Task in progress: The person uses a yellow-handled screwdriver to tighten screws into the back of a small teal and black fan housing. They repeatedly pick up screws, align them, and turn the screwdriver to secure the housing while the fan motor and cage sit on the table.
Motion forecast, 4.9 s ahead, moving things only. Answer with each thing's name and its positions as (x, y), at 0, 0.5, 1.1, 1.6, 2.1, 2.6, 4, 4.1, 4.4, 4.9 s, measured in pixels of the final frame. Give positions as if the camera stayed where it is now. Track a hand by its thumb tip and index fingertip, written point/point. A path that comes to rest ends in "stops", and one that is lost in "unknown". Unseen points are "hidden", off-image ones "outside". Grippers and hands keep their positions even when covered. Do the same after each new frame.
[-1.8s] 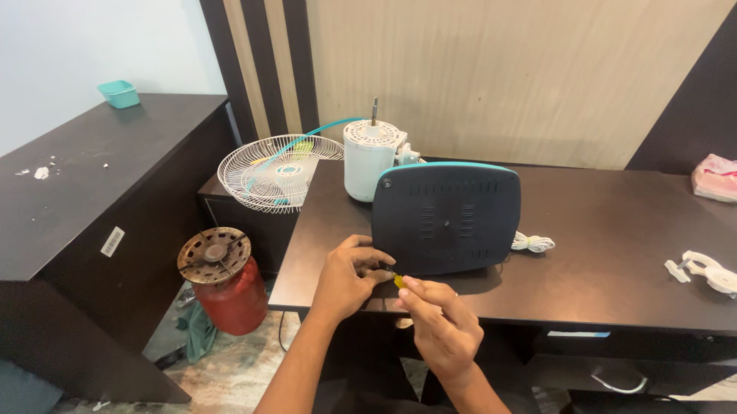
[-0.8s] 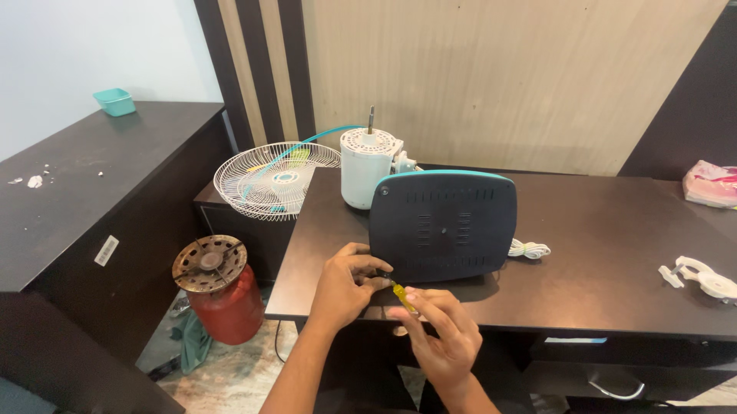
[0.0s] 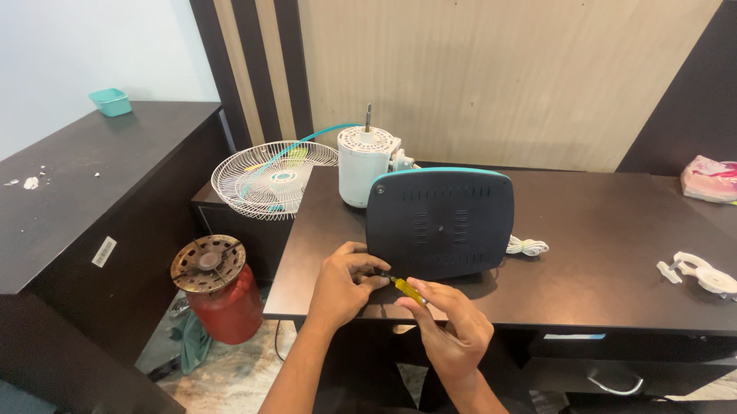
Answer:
yellow-handled screwdriver: (405, 287) (408, 287) (397, 290) (401, 293) (400, 284) (400, 288) outside outside outside outside
small screw with black rubber foot: (381, 273) (382, 272) (381, 273) (382, 272) (382, 271) (382, 272) (513, 246) stops
left hand: (385, 282)/(386, 266) (385, 281)/(387, 265) (386, 282)/(387, 266) (386, 282)/(387, 266) (386, 282)/(387, 266) (387, 283)/(388, 265) (602, 303)/(607, 287) (638, 313)/(647, 289) (713, 311)/outside (710, 304)/(726, 272)
right hand: (401, 299)/(417, 282) (409, 297)/(423, 285) (409, 301)/(403, 292) (397, 307)/(410, 304) (417, 300)/(417, 301) (408, 300)/(415, 307) outside outside outside outside

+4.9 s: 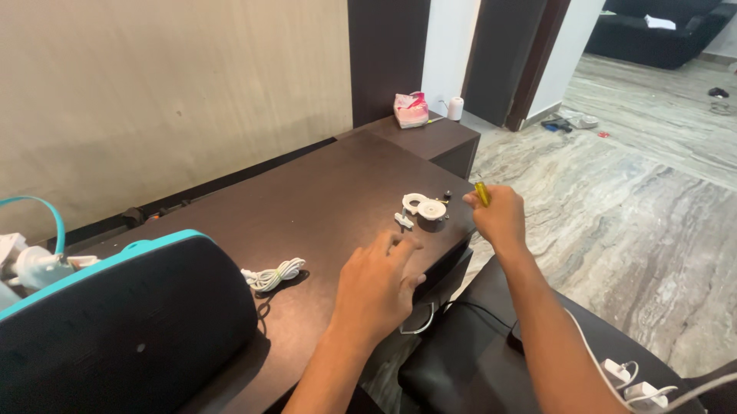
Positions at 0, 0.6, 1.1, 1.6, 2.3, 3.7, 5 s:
yellow-handled screwdriver: (483, 195) (348, 268) (309, 293) (279, 308) (324, 291) (290, 261) (278, 212)
small screw with black rubber foot: hidden (314, 278) (270, 311) (242, 325) (273, 305) (254, 247) (234, 224)
left hand: (420, 280)/(418, 246) (311, 289)/(303, 275) (267, 319)/(263, 310) (242, 336)/(240, 324) (259, 323)/(256, 308) (223, 246)/(214, 226) (216, 258)/(220, 232)
right hand: (466, 195)/(475, 197) (313, 277)/(310, 280) (276, 305)/(276, 308) (240, 320)/(242, 325) (285, 300)/(279, 293) (255, 243)/(253, 245) (230, 224)/(242, 205)

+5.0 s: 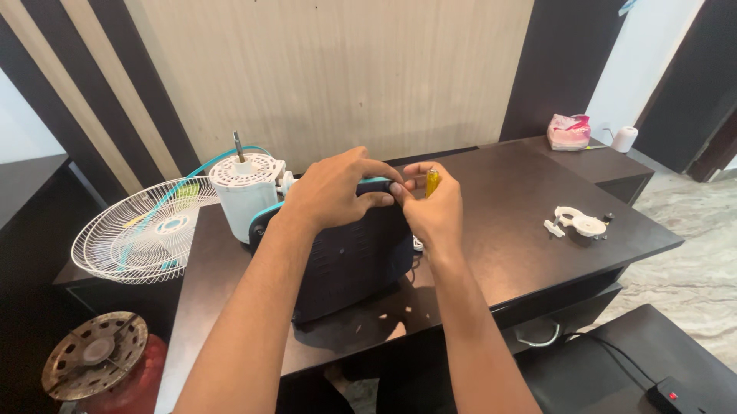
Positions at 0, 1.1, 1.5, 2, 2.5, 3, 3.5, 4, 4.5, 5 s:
yellow-handled screwdriver: (432, 185) (438, 206) (432, 207) (432, 209) (426, 209) (422, 209) (412, 214) (415, 210) stops
right hand: (392, 186)/(405, 173) (452, 210)/(450, 199) (440, 213)/(440, 202) (437, 213)/(438, 201) (444, 217)/(463, 178) (443, 217)/(448, 203) (426, 223)/(431, 217) (437, 221)/(444, 226) (441, 212)/(439, 207) (436, 220)/(439, 219)

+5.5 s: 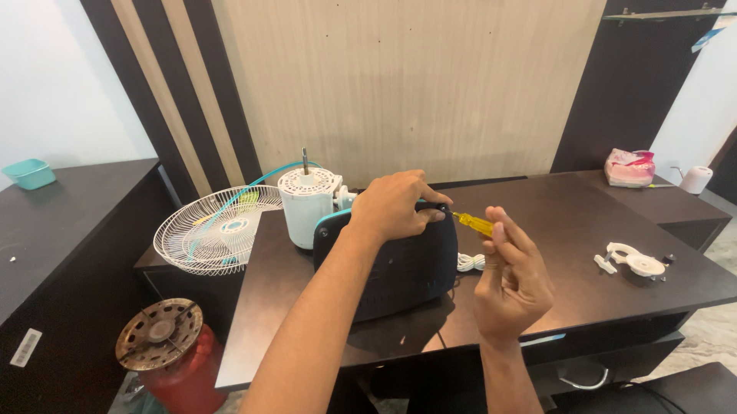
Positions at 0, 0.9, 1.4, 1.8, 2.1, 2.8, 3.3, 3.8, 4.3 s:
right hand: (487, 235)/(487, 231) (481, 240)/(488, 232) (487, 234)/(497, 229) (485, 238)/(495, 231) (483, 235)/(489, 225) (503, 232)/(507, 214) (501, 233)/(505, 230) (487, 237)/(498, 235) (486, 233)/(488, 227)

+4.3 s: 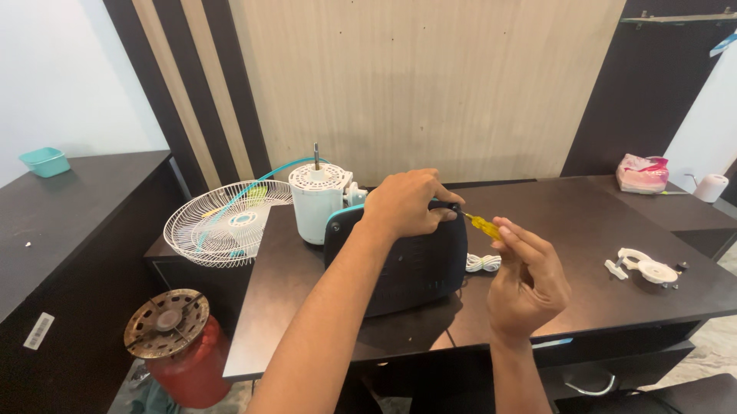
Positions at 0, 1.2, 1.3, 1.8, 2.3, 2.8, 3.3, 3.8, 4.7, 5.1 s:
yellow-handled screwdriver: (484, 225) (487, 212) (486, 216) (487, 211) (491, 209) (494, 207) (488, 209) (479, 219) (477, 211) (478, 210)
right hand: (501, 233)/(503, 226) (497, 216)/(508, 214) (500, 218)/(504, 213) (515, 209)/(507, 199) (529, 207)/(519, 197) (531, 202)/(525, 191) (527, 208)/(516, 200) (502, 221)/(495, 215) (500, 210)/(498, 216) (497, 210)/(494, 220)

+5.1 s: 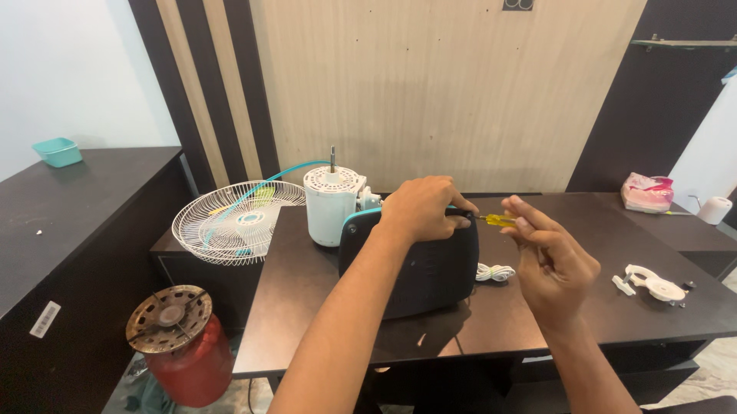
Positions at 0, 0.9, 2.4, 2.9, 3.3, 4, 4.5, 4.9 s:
yellow-handled screwdriver: (497, 220) (501, 216) (574, 297) (630, 322) outside (708, 280) (668, 261) (517, 276)
small screw with black rubber foot: hidden hidden hidden hidden hidden (685, 281) (624, 244) (481, 267)
left hand: (465, 226)/(473, 214) (464, 226)/(473, 212) (472, 231)/(472, 211) (557, 256)/(558, 237) (607, 316)/(586, 307) (601, 306)/(587, 300) (569, 290)/(565, 271) (483, 277)/(478, 257)
right hand: (517, 220)/(514, 230) (517, 212)/(523, 216) (612, 259)/(612, 268) (667, 305)/(664, 319) (708, 303)/(717, 290) (688, 280)/(692, 274) (633, 253)/(630, 244) (484, 268)/(480, 257)

